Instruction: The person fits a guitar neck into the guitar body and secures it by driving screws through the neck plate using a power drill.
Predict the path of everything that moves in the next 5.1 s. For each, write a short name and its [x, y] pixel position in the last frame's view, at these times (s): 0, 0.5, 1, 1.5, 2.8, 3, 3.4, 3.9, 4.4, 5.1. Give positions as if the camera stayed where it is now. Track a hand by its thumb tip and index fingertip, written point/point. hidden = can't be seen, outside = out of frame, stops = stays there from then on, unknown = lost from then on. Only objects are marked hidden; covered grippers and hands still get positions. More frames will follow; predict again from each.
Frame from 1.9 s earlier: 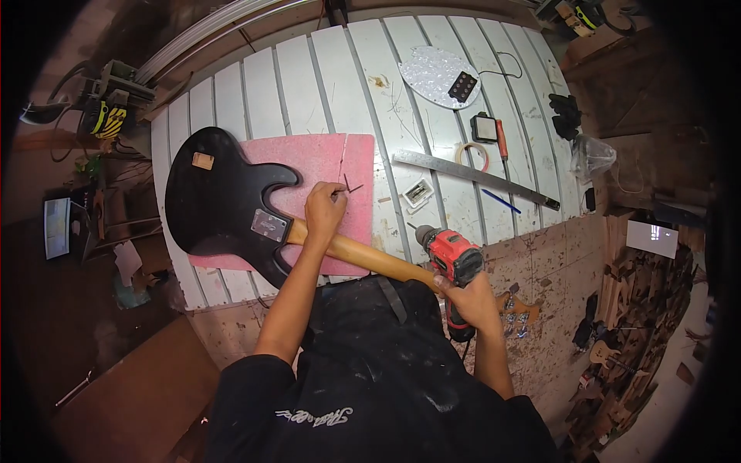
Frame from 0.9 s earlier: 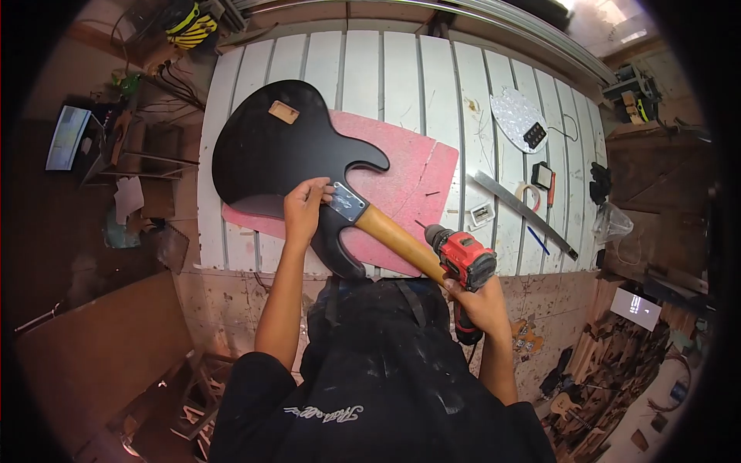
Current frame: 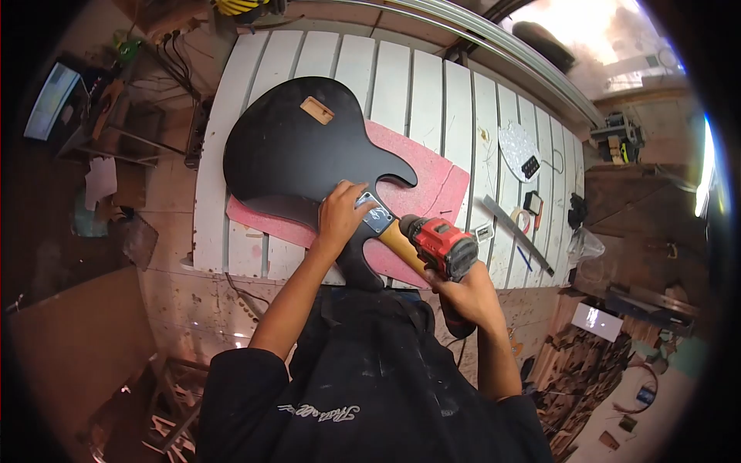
red and black cordless drill: [443, 248] [404, 207] [404, 202] [404, 201] [395, 193] [403, 192] [404, 189] [403, 189] [388, 187] [428, 185]
dark metal screw: [361, 197] [380, 198] [381, 197] [380, 198] [369, 194] [374, 195] [376, 197] [377, 197] [368, 193] [367, 194]
left hand: [372, 199]/[367, 191] [365, 198]/[362, 196] [366, 199]/[363, 193] [366, 198]/[362, 193] [403, 176]/[404, 175] [408, 173]/[407, 173] [406, 167]/[405, 168] [404, 166]/[403, 167] [391, 165]/[391, 163] [365, 208]/[352, 190]
right hand: [426, 277]/[433, 254] [391, 237]/[406, 211] [391, 230]/[409, 204] [390, 229]/[410, 202] [410, 218]/[412, 203] [421, 224]/[420, 202] [425, 221]/[420, 200] [424, 222]/[422, 200] [409, 205]/[411, 194] [434, 220]/[446, 212]

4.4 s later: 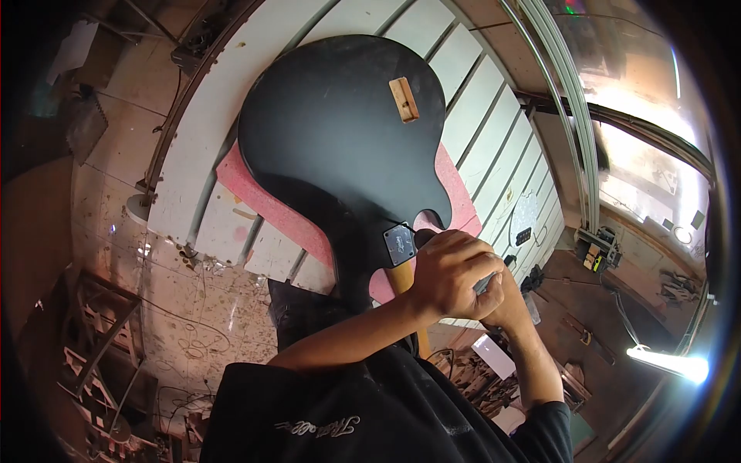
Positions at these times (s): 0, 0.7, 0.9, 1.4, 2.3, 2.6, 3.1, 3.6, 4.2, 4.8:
red and black cordless drill: [463, 267] [487, 273] [510, 308] [506, 342] [498, 333] [497, 337] [460, 317] [450, 312] [441, 309] [443, 318]
dark metal screw: hidden hidden hidden [424, 231] [346, 244] [360, 242] [371, 249] [379, 253] [398, 267] [395, 266]
left hand: [497, 273]/[495, 267] [410, 253]/[406, 227] [407, 258]/[411, 239] [449, 262]/[450, 257] [399, 271]/[393, 266] [405, 268]/[399, 261] [397, 272]/[396, 265] [395, 272]/[395, 265] [420, 317]/[431, 281] [472, 332]/[470, 328]
right hand: [466, 287]/[467, 270] [478, 309]/[483, 298] [487, 336]/[491, 316] [486, 356]/[491, 343] [480, 350]/[481, 336] [477, 355]/[481, 341] [445, 344]/[449, 329] [435, 338]/[440, 319] [438, 334]/[444, 324] [434, 333]/[436, 322]

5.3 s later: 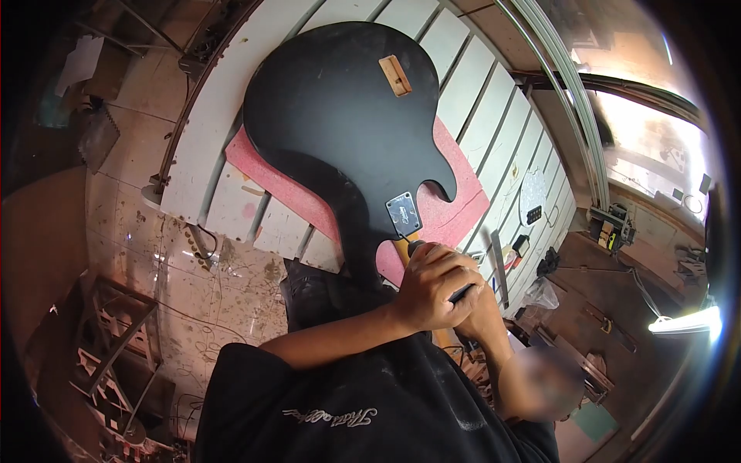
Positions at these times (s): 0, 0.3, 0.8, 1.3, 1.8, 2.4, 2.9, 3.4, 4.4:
red and black cordless drill: [448, 278] [439, 283] [464, 333] [487, 353] [493, 344] [496, 342] [497, 341] [497, 341] [502, 328]
dark metal screw: hidden hidden hidden hidden hidden hidden hidden [489, 255] [398, 210]
left hand: [478, 285]/[475, 281] [469, 292]/[465, 285] [455, 253]/[454, 246] [480, 261]/[478, 261] [482, 262]/[479, 260] [482, 268]/[478, 267] [482, 263]/[481, 262] [480, 262]/[479, 262] [413, 210]/[410, 199]
right hand: [443, 297]/[445, 286] [442, 299]/[449, 288] [461, 353]/[465, 340] [474, 365]/[477, 355] [479, 358]/[481, 348] [483, 355]/[484, 344] [483, 354]/[484, 344] [484, 351]/[483, 345] [486, 344]/[485, 335]

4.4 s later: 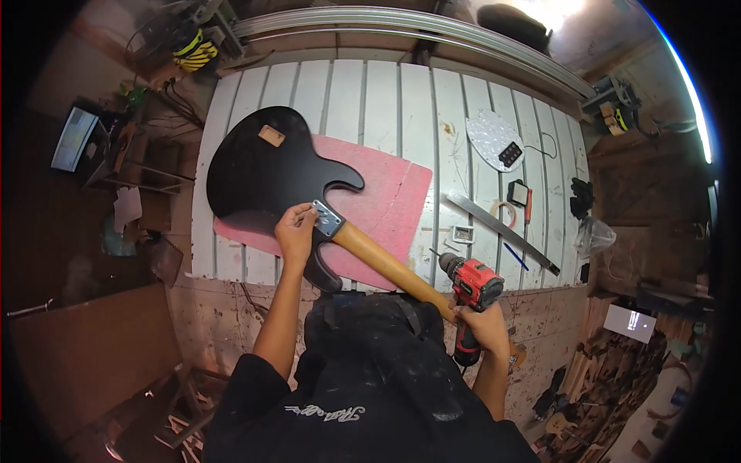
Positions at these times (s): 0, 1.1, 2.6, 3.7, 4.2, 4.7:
red and black cordless drill: [476, 282] [348, 223] [348, 213] [332, 207] [324, 201] [332, 203]
dark metal screw: [303, 215] [337, 214] [336, 215] [314, 211] [308, 215] [315, 216]
left hand: [313, 210]/[311, 204] [321, 215]/[320, 210] [321, 214]/[320, 210] [300, 212]/[302, 187] [301, 187]/[313, 181] [304, 187]/[315, 181]
right hand: [459, 307]/[457, 298] [337, 255]/[349, 249] [341, 245]/[349, 238] [331, 230]/[349, 223] [344, 227]/[356, 219] [355, 231]/[366, 220]

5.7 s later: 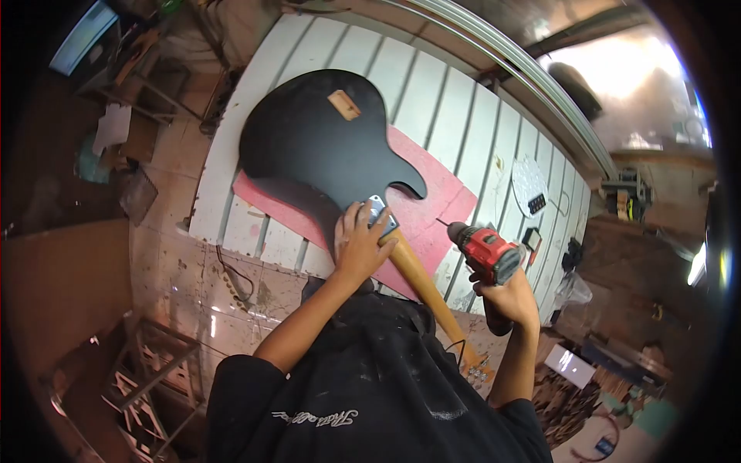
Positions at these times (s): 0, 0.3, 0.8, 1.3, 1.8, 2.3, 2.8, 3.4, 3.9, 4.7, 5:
red and black cordless drill: [490, 253] [545, 313] [542, 351] [542, 347] [541, 342] [540, 339] [527, 309] [486, 302] [414, 251] [393, 237] [383, 237]
dark metal screw: hidden hidden hidden hidden hidden [501, 256] [354, 223] [356, 230] [360, 225] stops
left hand: [389, 238]/[384, 209] [426, 246]/[426, 225] [484, 261]/[482, 262] [486, 260]/[484, 261] [486, 260]/[486, 259] [501, 262]/[502, 254] [367, 217]/[363, 211] [369, 223]/[366, 221] [371, 229]/[367, 218] [367, 227]/[365, 219] [376, 250]/[379, 215]
right hand: [479, 284]/[479, 268] [517, 330]/[520, 313] [514, 361]/[518, 349] [514, 355]/[516, 344] [513, 349]/[516, 337] [512, 347]/[514, 335] [498, 323]/[499, 307] [460, 323]/[461, 303] [410, 285]/[416, 272] [399, 270]/[414, 263] [388, 264]/[405, 254]

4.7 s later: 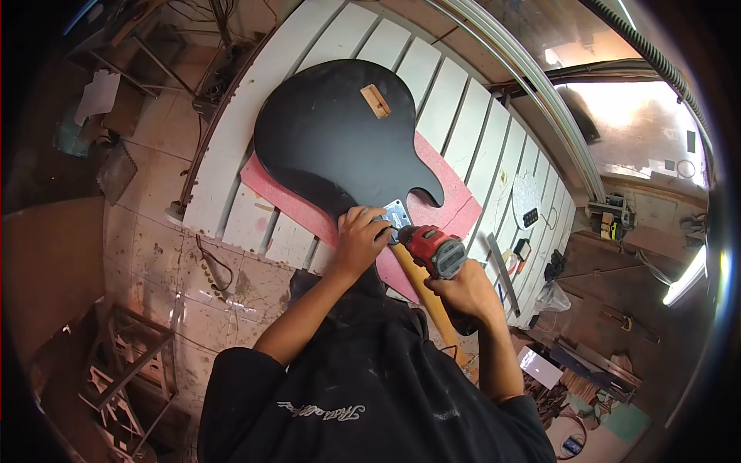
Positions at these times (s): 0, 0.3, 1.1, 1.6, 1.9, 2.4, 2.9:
red and black cordless drill: [437, 251] [430, 252] [411, 236] [435, 253] [499, 236] [482, 187] [496, 191]
left hand: [388, 232]/[389, 224] [427, 266]/[429, 230] [453, 245]/[443, 245] [431, 248]/[429, 229] [397, 257]/[393, 224] [399, 280]/[410, 248] [414, 267]/[432, 261]
right hand: [431, 281]/[441, 274] [423, 275]/[435, 265] [433, 273]/[435, 254] [438, 277]/[445, 267] [480, 259]/[485, 248] [473, 204]/[486, 198] [467, 280]/[462, 277]

